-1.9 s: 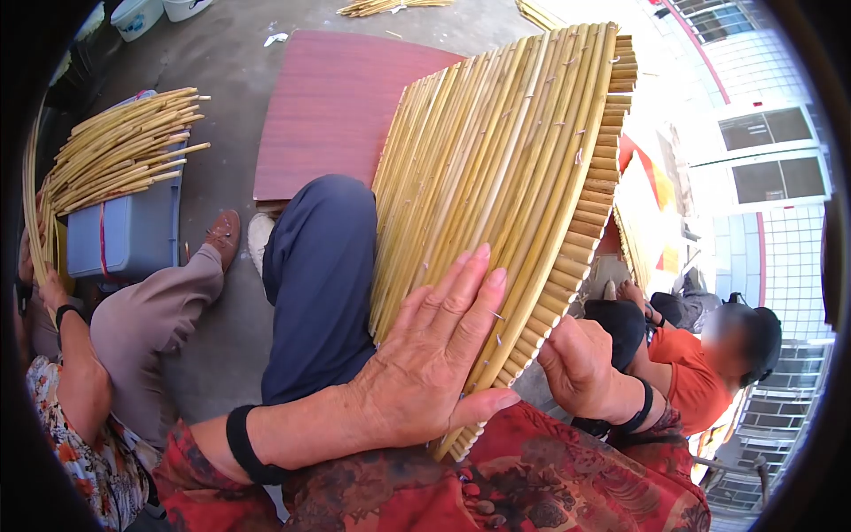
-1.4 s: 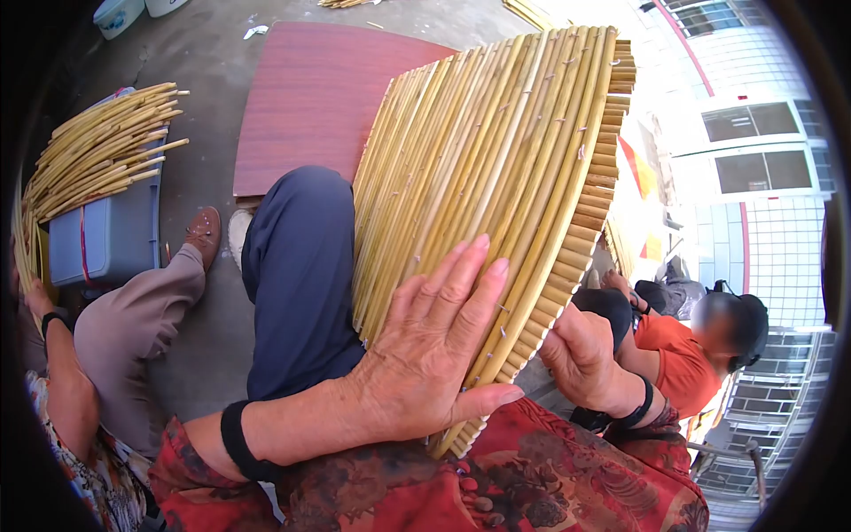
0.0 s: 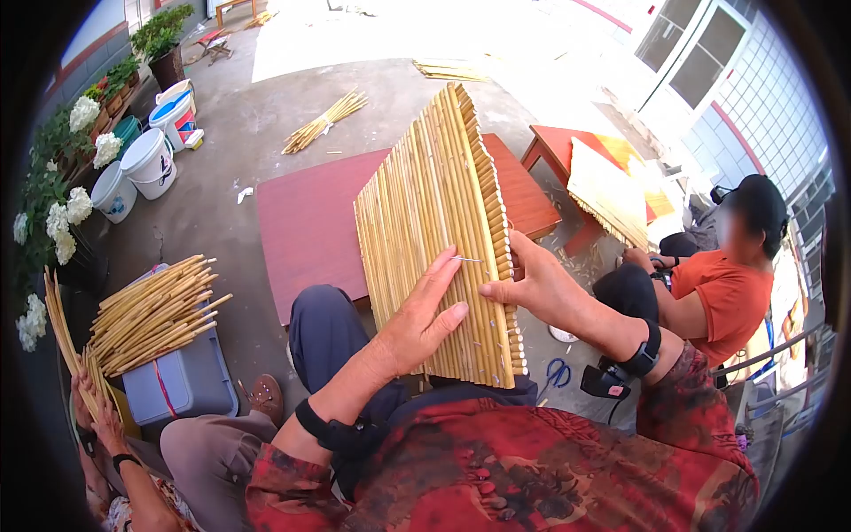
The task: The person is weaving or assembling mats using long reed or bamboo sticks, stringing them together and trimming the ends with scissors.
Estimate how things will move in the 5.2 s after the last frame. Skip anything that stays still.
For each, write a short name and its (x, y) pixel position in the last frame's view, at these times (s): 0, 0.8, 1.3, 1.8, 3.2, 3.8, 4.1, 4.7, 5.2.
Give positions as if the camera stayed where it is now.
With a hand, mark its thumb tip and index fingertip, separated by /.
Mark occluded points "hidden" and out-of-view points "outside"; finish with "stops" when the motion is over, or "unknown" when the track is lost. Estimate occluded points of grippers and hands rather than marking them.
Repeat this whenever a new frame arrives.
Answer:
woven reed mat: (436, 233) (389, 193) (347, 226) (352, 223) (342, 236) stops
red-handled pliers: hidden (477, 236) (477, 236) (475, 229) (407, 306) (405, 301) (401, 296) (395, 291) (396, 285)
needle with white thread: (469, 259) (445, 204) hidden hidden hidden hidden hidden hidden hidden
left hand: (462, 314)/(451, 260) (381, 295)/(374, 272) (368, 303)/(357, 279) (366, 319)/(354, 278) (405, 316)/(412, 316) (410, 314)/(415, 313) (406, 313)/(411, 312) (400, 313)/(408, 311) (374, 310)/(351, 282)
right hand: (484, 292)/(488, 240) (442, 226)/(449, 212) (395, 297)/(393, 297) (484, 243)/(490, 228) (416, 310)/(420, 305) (409, 310)/(419, 306) (407, 306)/(416, 303) (405, 323)/(408, 299) (406, 318)/(412, 300)

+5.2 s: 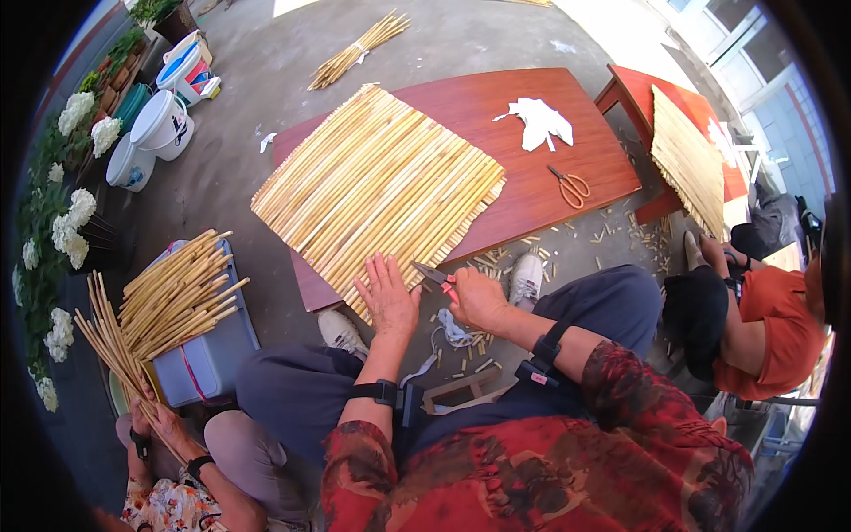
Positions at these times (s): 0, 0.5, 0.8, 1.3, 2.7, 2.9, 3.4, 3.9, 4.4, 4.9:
woven reed mat: (378, 193) (369, 188) (378, 193) (381, 196) (339, 234) (338, 238) (359, 237) (377, 265) (433, 247) (448, 251)
red-handled pliers: (441, 279) (432, 213) (491, 204) (542, 206) (559, 238) stops
needle with white thread: hidden (400, 180) hidden hidden hidden hidden hidden (421, 405) (436, 407) (429, 420)
left hand: (415, 291)/(387, 259) (396, 288)/(381, 255) (416, 302)/(401, 271) (401, 293)/(412, 298) (321, 331)/(302, 310) (330, 348)/(324, 326) (386, 374)/(385, 355) (414, 414)/(395, 385) (451, 439)/(426, 386) (425, 421)/(430, 416)
right hand: (452, 305)/(461, 283) (449, 244)/(463, 226) (495, 228)/(500, 224) (538, 224)/(551, 217) (387, 377)/(382, 380) (400, 376)/(406, 367) (410, 381)/(414, 378) (428, 413)/(436, 394) (473, 407)/(476, 395) (494, 401)/(493, 396)

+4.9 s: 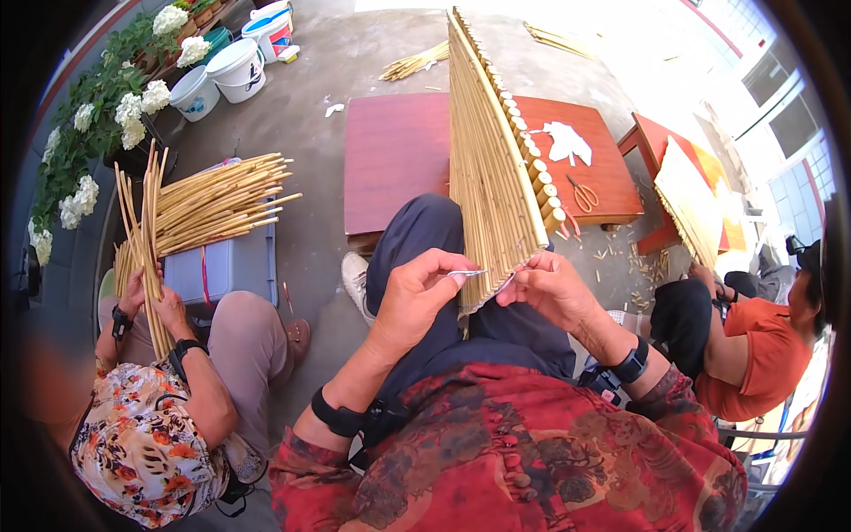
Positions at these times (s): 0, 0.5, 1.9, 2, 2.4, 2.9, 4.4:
woven reed mat: (492, 180) (491, 182) (412, 178) (390, 172) (407, 163) (411, 153) (407, 148)
needle with white thread: (465, 273) (472, 268) (519, 271) (492, 272) (503, 273) (556, 222) (503, 167)
left hand: (462, 272)/(467, 269) (455, 250)/(463, 250) (449, 264)/(436, 251) (443, 261)/(434, 255) (442, 261)/(438, 251) (422, 228)/(416, 215) (436, 223)/(413, 187)
right hand: (517, 274)/(516, 272) (522, 284)/(516, 276) (544, 270)/(531, 288) (512, 286)/(498, 301) (519, 284)/(513, 289) (592, 218)/(582, 233) (512, 178)/(500, 178)

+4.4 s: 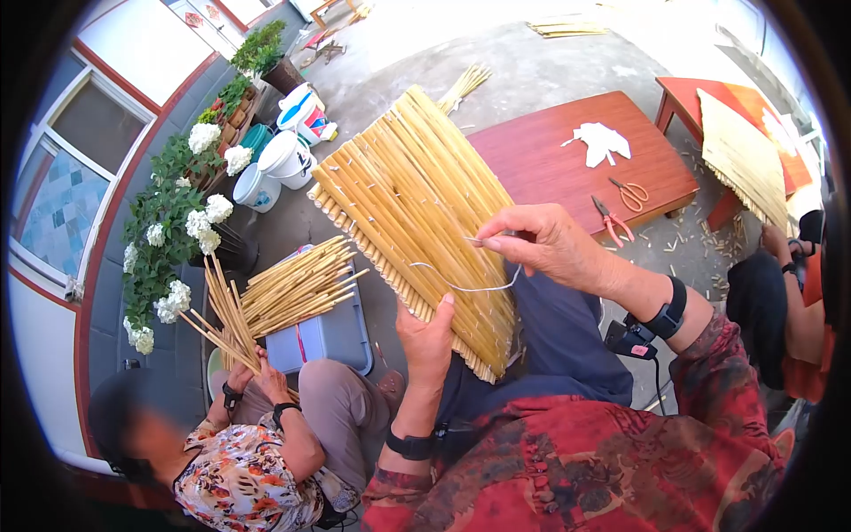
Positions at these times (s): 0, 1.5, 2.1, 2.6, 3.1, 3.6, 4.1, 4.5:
woven reed mat: (423, 226) (404, 221) (496, 170) (515, 176) (464, 187) (435, 205) (442, 227) (436, 224)
needle with white thread: (476, 241) (390, 252) (518, 238) (492, 232) (466, 227) (416, 233) stops
left hand: (446, 297)/(422, 270) (420, 299)/(395, 266) (504, 294)/(475, 219) (536, 301)/(519, 219) (465, 277)/(447, 226) (434, 287)/(420, 257) (431, 291)/(419, 263) (430, 290)/(417, 265)
right hand: (483, 251)/(480, 250) (413, 256)/(393, 248) (532, 243)/(508, 234) (586, 247)/(579, 241) (495, 236)/(473, 221) (445, 240)/(428, 229) stops

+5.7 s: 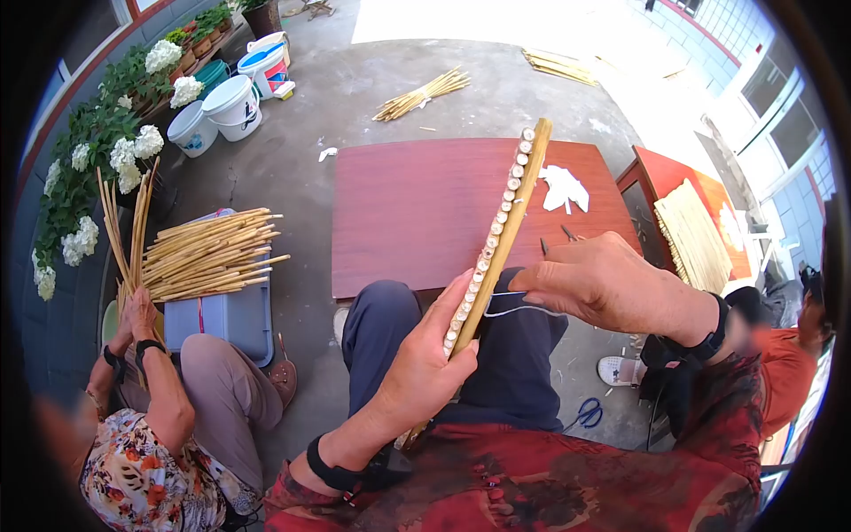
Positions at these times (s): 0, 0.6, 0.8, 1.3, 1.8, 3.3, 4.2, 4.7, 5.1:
woven reed mat: (495, 246) (541, 256) (539, 249) (542, 252) (534, 251) (551, 238) (516, 235) (535, 241) (537, 236)
needle with white thread: (507, 294) (528, 319) (517, 318) (524, 317) (493, 311) (561, 297) (552, 302) (539, 311) (525, 309)
left hand: (475, 353)/(465, 282) (516, 366)/(522, 284) (510, 371)/(517, 288) (511, 372)/(524, 290) (500, 371)/(512, 289) (509, 362)/(513, 286) (501, 331)/(493, 282) (508, 333)/(499, 285) (498, 334)/(491, 283)
right hand: (538, 304)/(528, 285) (602, 338)/(581, 315) (587, 341)/(567, 320) (598, 337)/(572, 317) (585, 334)/(557, 313) (576, 325)/(575, 301) (591, 313)/(589, 279) (556, 326)/(548, 309) (548, 314)/(537, 311)

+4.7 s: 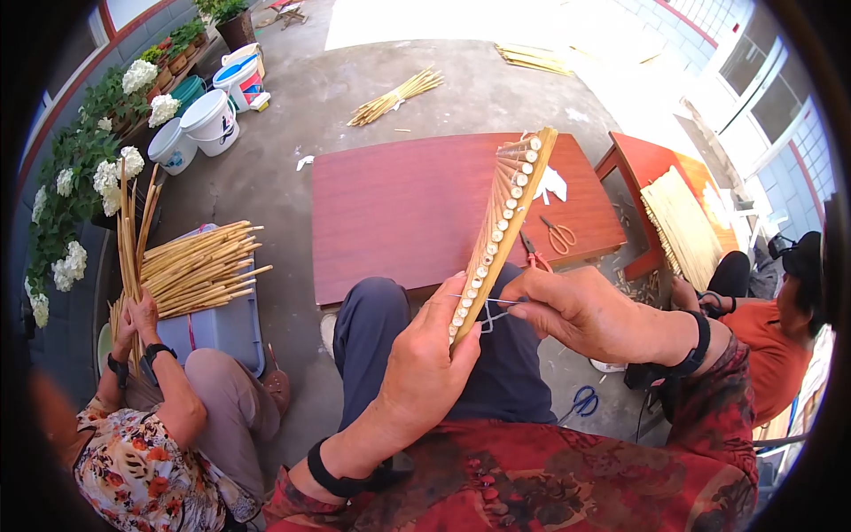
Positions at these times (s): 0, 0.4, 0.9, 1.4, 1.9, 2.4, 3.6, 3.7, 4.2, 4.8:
woven reed mat: (500, 233) (504, 228) (506, 218) (507, 218) (522, 221) (489, 218) (396, 228) stops
red-handled pliers: (533, 254) (533, 254) hidden hidden hidden hidden (525, 263) (530, 258) (524, 251) (457, 323)
needle with white thread: (501, 302) (484, 300) (468, 296) (431, 286) (454, 299) (518, 297) (385, 270) hidden hidden hidden
left hand: (474, 326)/(462, 279) (465, 328)/(454, 277) (465, 324)/(455, 273) (465, 318)/(458, 269) (474, 334)/(476, 285) (500, 324)/(522, 275) (403, 326)/(399, 293) (408, 330)/(400, 302) (474, 327)/(481, 325) (459, 333)/(462, 332)
right hand: (522, 315)/(513, 300) (511, 305)/(501, 302) (510, 302)/(506, 304) (490, 287)/(490, 290) (512, 312)/(512, 288) (603, 307)/(602, 232) (534, 262)/(536, 264) (539, 249)/(542, 253) (529, 262)/(535, 265) (464, 318)/(468, 323)

